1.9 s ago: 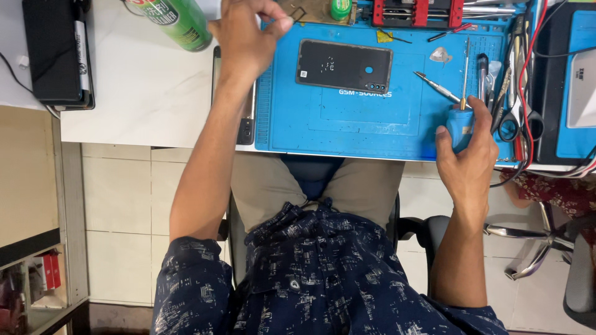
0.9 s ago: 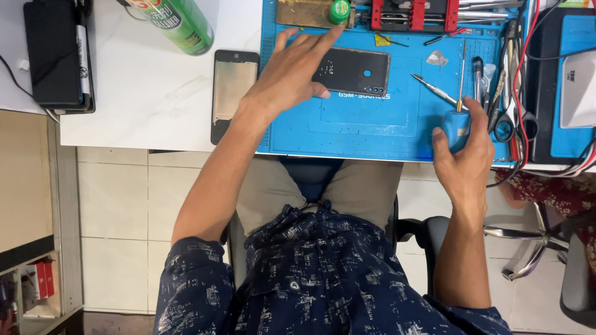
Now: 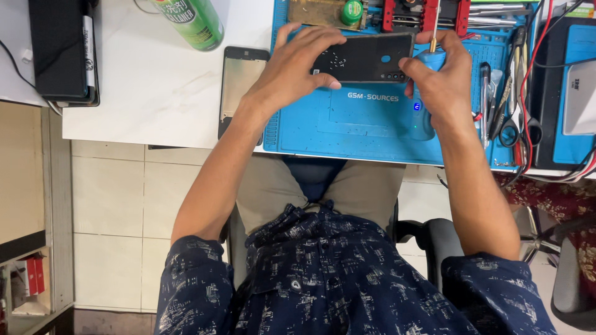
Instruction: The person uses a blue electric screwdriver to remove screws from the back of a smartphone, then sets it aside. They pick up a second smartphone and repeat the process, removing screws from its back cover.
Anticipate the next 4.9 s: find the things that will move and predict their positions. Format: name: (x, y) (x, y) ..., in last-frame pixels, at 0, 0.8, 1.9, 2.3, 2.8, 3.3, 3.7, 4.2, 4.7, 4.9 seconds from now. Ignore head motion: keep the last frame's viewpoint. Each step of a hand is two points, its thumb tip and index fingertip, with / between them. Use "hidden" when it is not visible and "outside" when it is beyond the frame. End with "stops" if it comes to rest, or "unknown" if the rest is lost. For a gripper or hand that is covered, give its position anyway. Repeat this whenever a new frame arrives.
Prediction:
black phone back cover: (363, 59) (362, 62) (391, 121) (329, 68) (317, 75) (306, 82) (295, 91) (283, 90) (285, 92) (287, 93)
blue electric screwdriver: (426, 94) (422, 100) (484, 125) (398, 206) (346, 235) (345, 234) (344, 235) (346, 236) (352, 235) (349, 240)
left hand: (340, 92)/(345, 45) (312, 39)/(301, 1) (391, 129)/(408, 134) (284, 57)/(355, 35) (268, 79)/(348, 41) (259, 92)/(337, 47) (246, 115)/(321, 57) (233, 111)/(311, 52) (237, 109)/(313, 58) (239, 110)/(318, 60)
right hand: (403, 63)/(419, 49) (403, 69)/(417, 53) (455, 103)/(479, 59) (389, 196)/(405, 171) (334, 248)/(335, 203) (334, 247)/(333, 204) (335, 250)/(334, 206) (336, 251)/(336, 208) (340, 249)/(342, 207) (337, 254)/(336, 212)

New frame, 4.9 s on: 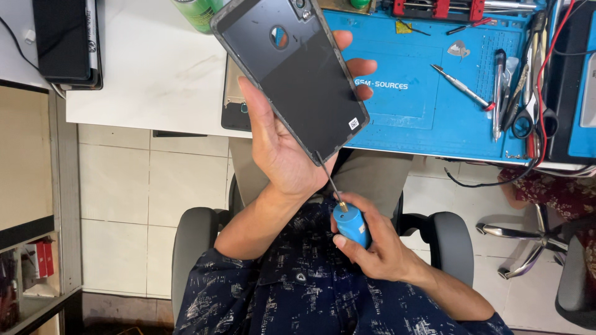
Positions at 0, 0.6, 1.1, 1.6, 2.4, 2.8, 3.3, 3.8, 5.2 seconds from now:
black phone back cover: (292, 74) (285, 77) (302, 73) (319, 80) (338, 104) (323, 99) (332, 105) (333, 106) (348, 135)
blue electric screwdriver: (352, 229) (366, 220) (382, 213) (401, 209) (408, 190) (414, 192) (409, 202) (409, 203) (455, 178)
left hand: (241, 91)/(325, 39) (231, 91)/(317, 38) (249, 80)/(343, 40) (343, 99)/(354, 63) (363, 126)/(372, 85) (353, 125)/(359, 84) (363, 133)/(371, 93) (363, 137)/(367, 90) (368, 159)/(388, 125)
right hand: (340, 244)/(340, 201) (352, 231)/(356, 191) (369, 226)/(372, 182) (386, 224)/(391, 183) (391, 203)/(401, 159) (397, 208)/(408, 162) (392, 217)/(399, 174) (393, 218)/(400, 175) (435, 201)/(447, 145)

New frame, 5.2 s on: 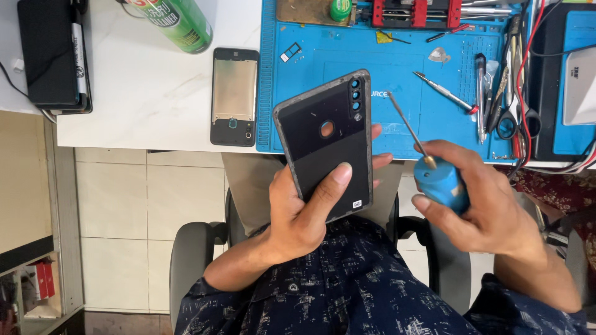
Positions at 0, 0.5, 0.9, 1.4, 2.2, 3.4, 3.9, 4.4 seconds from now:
black phone back cover: (328, 151) (339, 158) (364, 166) (362, 192) (313, 267) (266, 156) (264, 102) (268, 109)
blue electric screwdriver: (441, 184) (452, 179) (461, 177) (458, 145) (469, 192) (348, 189) (354, 221) (352, 225)
left hand: (348, 175)/(367, 139) (356, 182)/(378, 146) (366, 190)/(384, 155) (353, 199)/(361, 195) (328, 332)/(338, 211) (271, 203)/(250, 107) (214, 115)/(271, 59) (214, 122)/(279, 64)
right hand: (423, 207)/(432, 152) (431, 200)/(441, 143) (442, 200)/(444, 147) (415, 153)/(428, 107) (475, 175)/(491, 149) (330, 197)/(331, 159) (344, 238)/(339, 194) (342, 241)/(336, 197)

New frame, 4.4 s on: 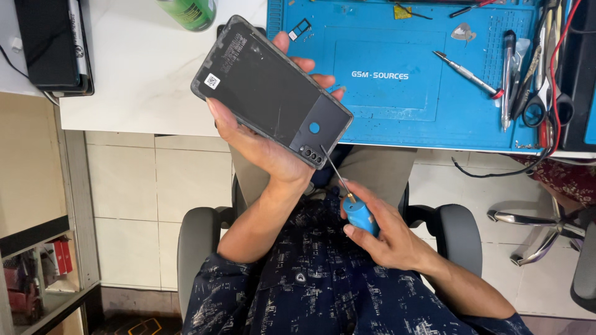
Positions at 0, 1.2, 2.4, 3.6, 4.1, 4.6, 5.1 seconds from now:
black phone back cover: (272, 93) (275, 97) (276, 104) (300, 112) (315, 124) stops
blue electric screwdriver: (359, 216) (359, 223) (373, 208) (384, 199) (389, 180) (386, 188) (383, 185)
left hand: (214, 108)/(285, 43) (209, 101)/(295, 47) (215, 103)/(308, 59) (257, 92)/(333, 76) (275, 102)/(346, 85) (270, 110)/(347, 89) (275, 123)/(351, 95)
right hand: (350, 232)/(344, 187) (348, 238)/(342, 195) (359, 222)/(359, 180) (371, 213)/(366, 172) (373, 193)/(369, 147) (375, 201)/(369, 158) (371, 199)/(367, 156)

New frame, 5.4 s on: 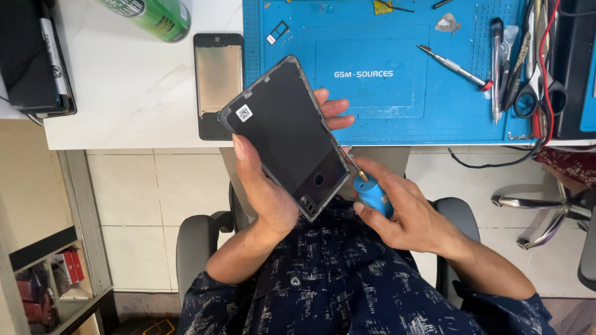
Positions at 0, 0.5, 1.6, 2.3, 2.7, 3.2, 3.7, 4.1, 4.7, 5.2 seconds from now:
black phone back cover: (285, 138) (289, 141) (301, 155) (307, 155) (309, 155) (298, 162) (307, 170) (305, 172) (304, 168) (300, 167)
blue electric screwdriver: (372, 195) (372, 193) (374, 187) (381, 175) (379, 176) (398, 201) (411, 186) (408, 185) (404, 182) (399, 186)
left hand: (238, 144)/(322, 98) (244, 147)/(326, 106) (259, 167)/(341, 119) (277, 169)/(335, 112) (278, 176)/(314, 135) (250, 142)/(330, 107) (268, 155)/(337, 130) (268, 149)/(344, 141) (270, 144)/(343, 147) (267, 147)/(340, 150)
right hand: (361, 209)/(355, 165) (359, 206)/(352, 161) (358, 202)/(355, 151) (368, 192)/(362, 135) (365, 193)/(360, 133) (385, 222)/(371, 169) (397, 206)/(386, 150) (394, 203)/(382, 149) (392, 199)/(379, 147) (388, 202)/(374, 151)

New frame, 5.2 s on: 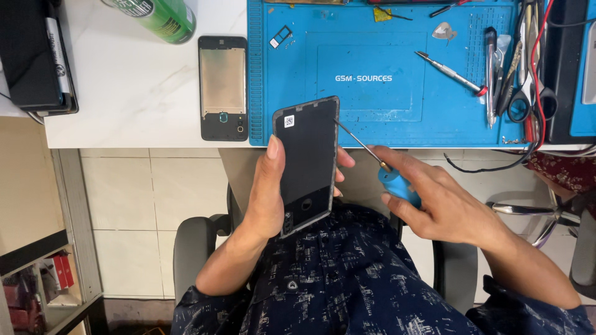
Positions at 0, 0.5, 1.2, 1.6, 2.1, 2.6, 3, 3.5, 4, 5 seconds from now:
black phone back cover: (305, 165) (311, 169) (310, 174) (310, 174) (302, 184) (306, 182) (326, 114) (319, 71) (309, 67) (307, 97)
blue electric screwdriver: (399, 187) (402, 180) (409, 183) (419, 180) (437, 201) (435, 187) (416, 169) (399, 186) (374, 195) (385, 215)
left hand: (275, 144)/(343, 150) (279, 147)/(345, 150) (280, 137)/(352, 151) (280, 137)/(353, 149) (321, 151)/(340, 201) (326, 148)/(351, 192) (311, 63)/(364, 100) (264, 24)/(361, 28) (240, 33)/(346, 30) (229, 90)/(337, 48)
right hand: (388, 203)/(374, 153) (389, 197)/(379, 145) (395, 201)/(382, 150) (402, 200)/(398, 145) (426, 222)/(396, 173) (421, 210)/(389, 159) (404, 186)/(385, 140) (388, 203)/(378, 157) (361, 211)/(352, 168) (388, 217)/(381, 150)

